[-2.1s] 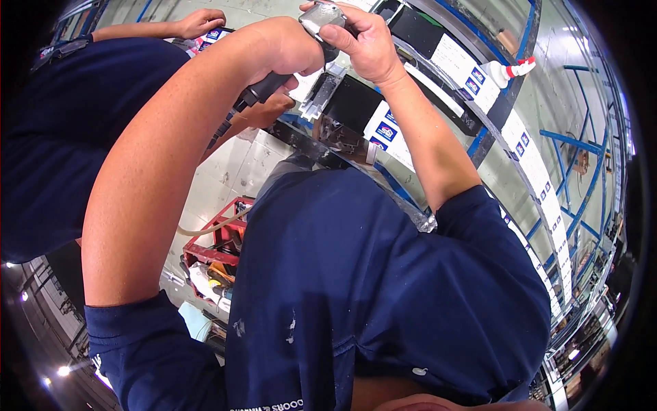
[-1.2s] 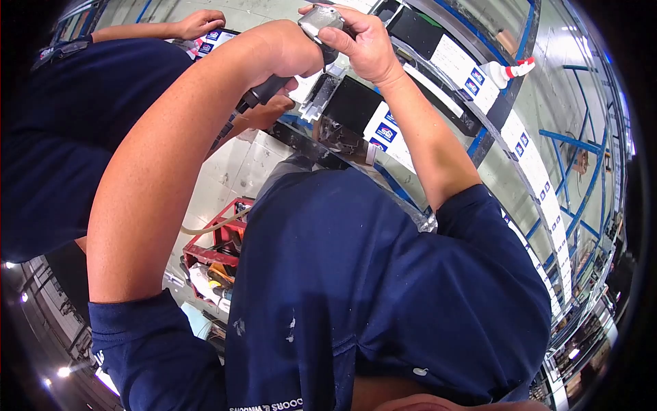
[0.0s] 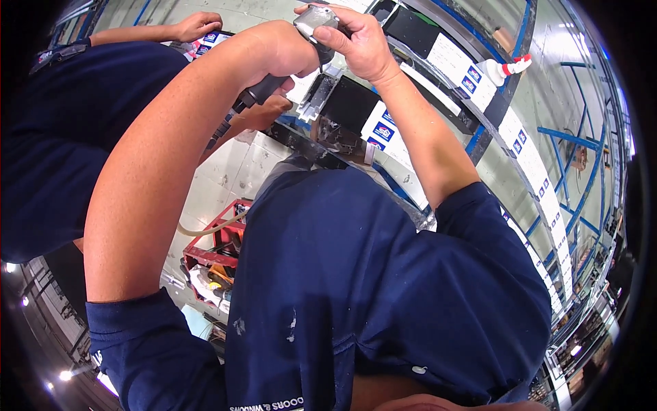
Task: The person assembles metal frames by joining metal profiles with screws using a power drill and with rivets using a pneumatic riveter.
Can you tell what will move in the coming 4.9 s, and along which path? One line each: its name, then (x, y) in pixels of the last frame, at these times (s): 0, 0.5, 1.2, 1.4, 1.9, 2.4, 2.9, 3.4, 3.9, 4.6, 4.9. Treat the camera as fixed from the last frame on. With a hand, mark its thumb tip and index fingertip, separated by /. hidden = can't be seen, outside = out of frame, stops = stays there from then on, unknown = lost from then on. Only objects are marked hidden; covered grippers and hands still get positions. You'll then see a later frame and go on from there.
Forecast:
gray pneumatic screw gun: (315, 27) (280, 34) (260, 166) (259, 164) (259, 162) (265, 139) (313, 43) (341, 40) (349, 34) (368, 105) (369, 104)
small metal screw: hidden hidden (358, 114) (348, 105) (330, 110) (331, 113) hidden hidden hidden hidden hidden
left hand: (306, 71)/(299, 73) (288, 73)/(281, 54) (268, 185)/(267, 125) (265, 183)/(266, 127) (268, 177)/(269, 124) (268, 164)/(279, 110) (307, 85)/(311, 74) (330, 82)/(322, 84) (331, 79)/(327, 74) (326, 70)/(315, 52) (335, 103)/(318, 68)
right hand: (311, 30)/(304, 16) (387, 15)/(372, 16) (357, 114)/(347, 111) (351, 112)/(347, 105) (337, 114)/(331, 108) (345, 116)/(334, 109) (341, 80)/(337, 73) (342, 79)/(340, 74) (341, 79)/(339, 76) (347, 88)/(337, 85) (350, 88)/(341, 84)

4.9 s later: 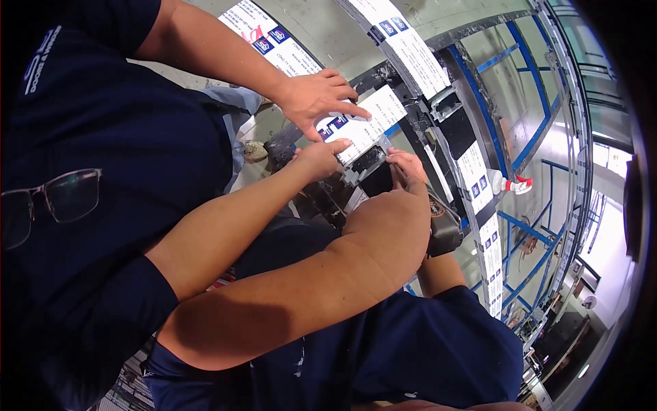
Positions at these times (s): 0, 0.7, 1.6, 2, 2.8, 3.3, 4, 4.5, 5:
gray pneumatic screw gun: (439, 226) (459, 155) (455, 165) (459, 169) (459, 170) (460, 171) (461, 171) (456, 167) (459, 165)
left hand: (412, 209)/(407, 165) (420, 191)/(424, 170) (423, 198)/(407, 186) (425, 198)/(409, 186) (422, 194)/(403, 189) (418, 190)/(398, 194) (420, 191)/(399, 193) (416, 188)/(396, 191) (417, 184)/(401, 186)
right hand: (392, 166)/(388, 160) (397, 165)/(396, 159) (391, 158)/(392, 154) (390, 158)/(390, 155) (390, 159)/(389, 156) (389, 159)/(388, 156) (389, 158)/(389, 156) (389, 159)/(388, 156) (425, 165)/(419, 141)

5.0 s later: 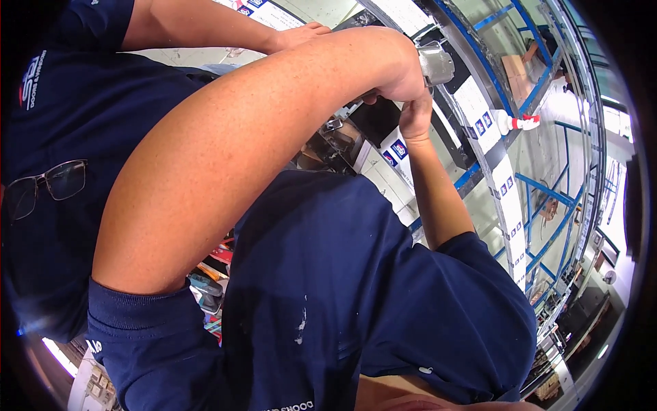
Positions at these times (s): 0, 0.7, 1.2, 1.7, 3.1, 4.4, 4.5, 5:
gray pneumatic screw gun: (433, 65) (430, 62) (430, 62) (427, 61) (426, 63) (420, 60) stops
right hand: (410, 86)/(401, 68) (434, 58)/(428, 41) (440, 58)/(426, 41) (438, 55)/(426, 41) (438, 60)/(422, 42) (428, 53)/(417, 42) stops

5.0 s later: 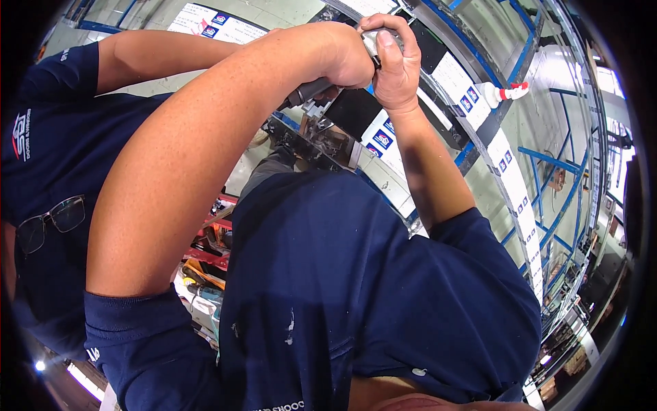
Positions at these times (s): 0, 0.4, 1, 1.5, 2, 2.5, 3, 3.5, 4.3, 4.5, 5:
gray pneumatic screw gun: (373, 44) (372, 44) (369, 38) (244, 216) (221, 289) (240, 315) (249, 309) (251, 306) (266, 158) (323, 35) (367, 28)
left hand: (351, 84)/(344, 84) (351, 84)/(344, 84) (347, 77)/(334, 74) (259, 245)/(242, 183) (237, 295)/(214, 267) (250, 311)/(231, 324) (266, 304)/(246, 313) (263, 304)/(246, 317) (285, 176)/(261, 129) (347, 63)/(342, 48) (374, 52)/(370, 50)
right hand: (381, 36)/(366, 27) (378, 35)/(367, 26) (386, 27)/(370, 8) (340, 101)/(331, 69) (338, 103)/(330, 66) (350, 107)/(359, 87) (362, 114)/(371, 91) (358, 117)/(366, 94) (313, 111)/(336, 63) (311, 111)/(331, 64) (318, 110)/(335, 72)

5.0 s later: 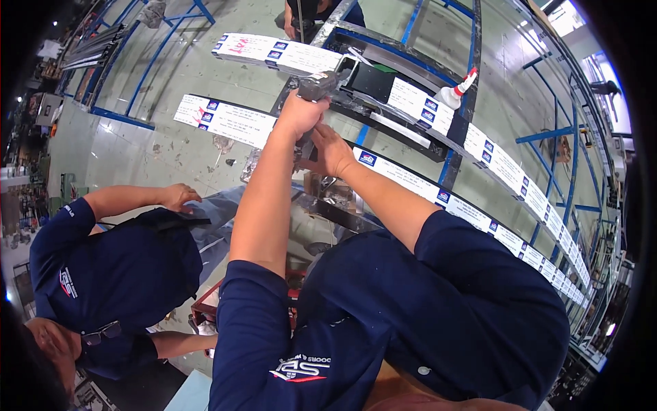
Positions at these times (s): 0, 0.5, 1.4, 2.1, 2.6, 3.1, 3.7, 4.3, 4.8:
gray pneumatic screw gun: (317, 86) (306, 107) (270, 371) hidden hidden hidden hidden hidden hidden
left hand: (328, 103)/(327, 103) (316, 131)/(314, 119) (277, 355)/(257, 360) (286, 352)/(266, 355) (299, 282)/(292, 272) (292, 262)/(288, 261) (295, 261)/(289, 262) (302, 265)/(296, 263) (303, 263)/(297, 263)
right hand: (304, 163)/(308, 129) (304, 164)/(307, 136) (312, 146)/(318, 122) (351, 160)/(363, 142) (347, 157)/(359, 146) (358, 158)/(365, 148) stops

